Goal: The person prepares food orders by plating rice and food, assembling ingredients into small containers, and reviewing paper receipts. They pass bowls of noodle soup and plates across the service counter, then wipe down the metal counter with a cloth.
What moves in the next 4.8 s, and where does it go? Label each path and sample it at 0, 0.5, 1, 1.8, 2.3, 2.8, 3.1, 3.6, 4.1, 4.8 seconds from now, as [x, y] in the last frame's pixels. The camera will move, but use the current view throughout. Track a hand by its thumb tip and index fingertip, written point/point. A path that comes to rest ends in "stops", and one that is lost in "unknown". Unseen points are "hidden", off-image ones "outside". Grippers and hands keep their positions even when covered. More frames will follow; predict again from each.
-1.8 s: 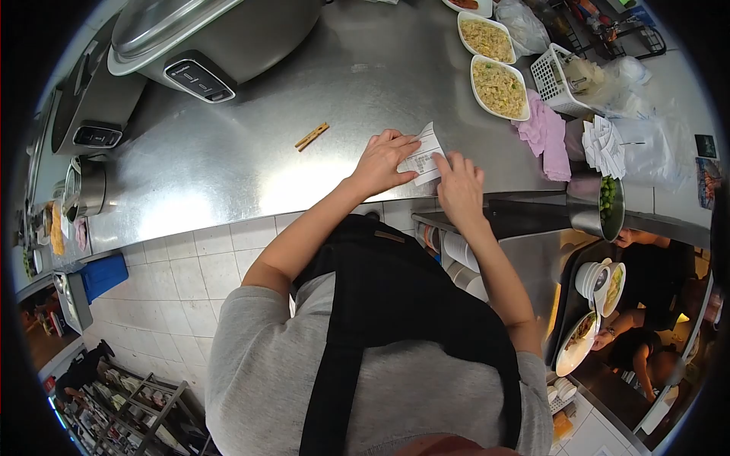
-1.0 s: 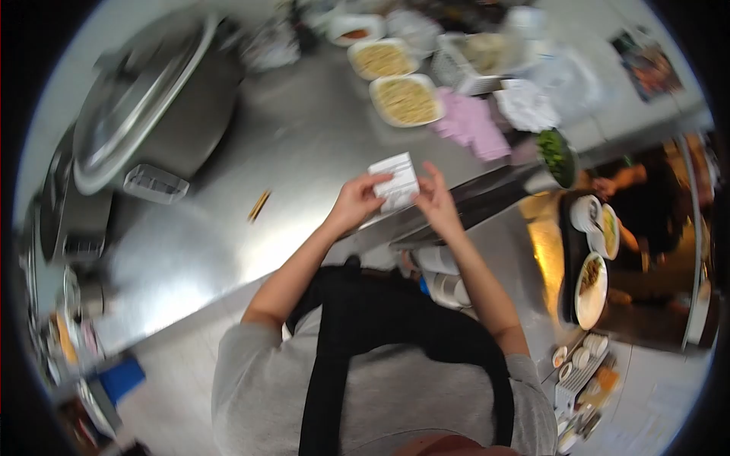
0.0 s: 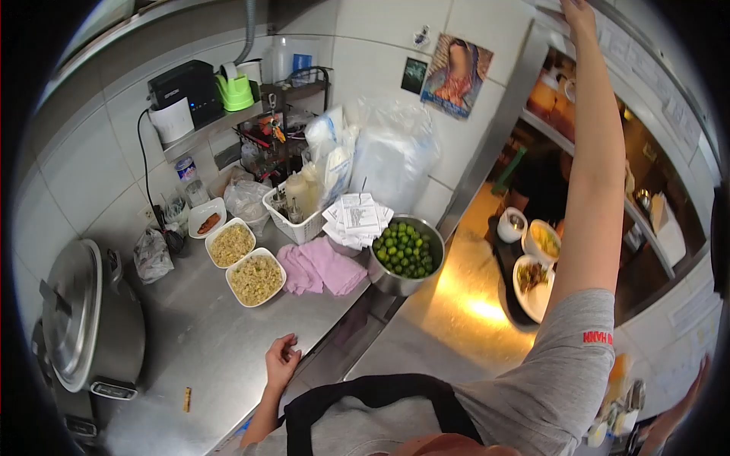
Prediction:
wooden clothespin: [187, 399] [187, 399] [187, 399] [187, 399] [187, 399] [187, 399] [187, 399] [187, 399] [186, 397] [216, 313]
crumpled pink cloth: [299, 269] [299, 269] [299, 269] [299, 269] [299, 269] [299, 269] [299, 269] [299, 269] [302, 268] [286, 316]
left hand: [299, 354]/[293, 338] [297, 353]/[294, 336] [295, 355]/[286, 332] [293, 352]/[282, 330] [295, 350]/[285, 329] [294, 351]/[285, 329] [294, 351]/[284, 329] [295, 349]/[286, 330] [188, 408]/[179, 398] [212, 326]/[205, 315]
right hand: [564, 1]/outside [679, 226]/[678, 221] [682, 226]/[682, 221] [583, 57]/[599, 52] [565, 37]/[582, 19] [572, 34]/[576, 14] [597, 32]/[599, 16] [542, 44]/[541, 28] [316, 283]/[310, 270] [281, 335]/[276, 321]

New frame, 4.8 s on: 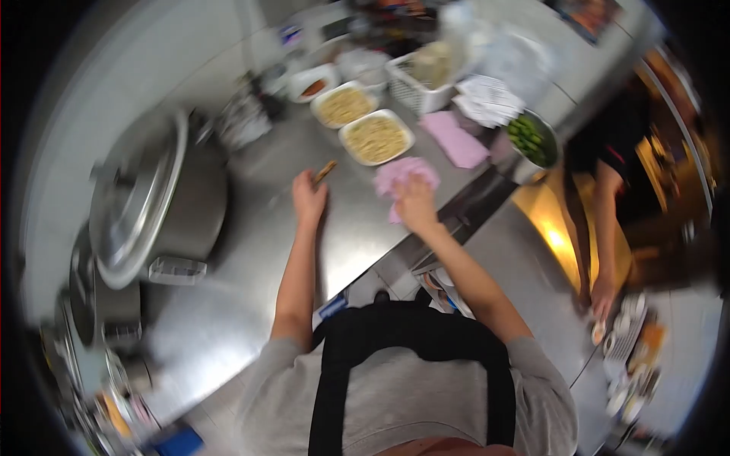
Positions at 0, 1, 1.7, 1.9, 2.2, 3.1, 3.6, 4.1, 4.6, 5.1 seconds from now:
wooden clothespin: [324, 172] [333, 156] stops
crumpled pink cloth: [406, 180] [492, 255] [589, 298] [547, 303] [542, 215] [580, 389] [604, 397] [605, 399] [605, 398] [612, 405]
small white cup with orange food: [599, 332] [599, 332] [599, 332] [599, 332] [599, 332] [599, 332] [604, 328] [616, 314] stops
empty small white sauce cup: hidden [624, 327] [624, 327] [624, 327] [624, 327] [624, 327] [624, 327] [624, 327] [628, 332] [585, 358]
left hand: [320, 185]/[312, 173] [514, 274]/[521, 261] [567, 328]/[574, 304] [529, 305]/[528, 275] [523, 278]/[522, 257] [575, 320]/[587, 301] [598, 334]/[620, 312] [618, 335]/[627, 329] [626, 337]/[627, 336] [583, 370]/[596, 353]
right hand: [402, 198]/[401, 181] [469, 286]/[468, 277] [590, 299]/[591, 283] [540, 317]/[551, 294] [535, 222]/[535, 205] [564, 395]/[577, 385] [592, 400]/[601, 392] [594, 400]/[603, 392] [599, 395]/[607, 389] [666, 345]/[675, 336]

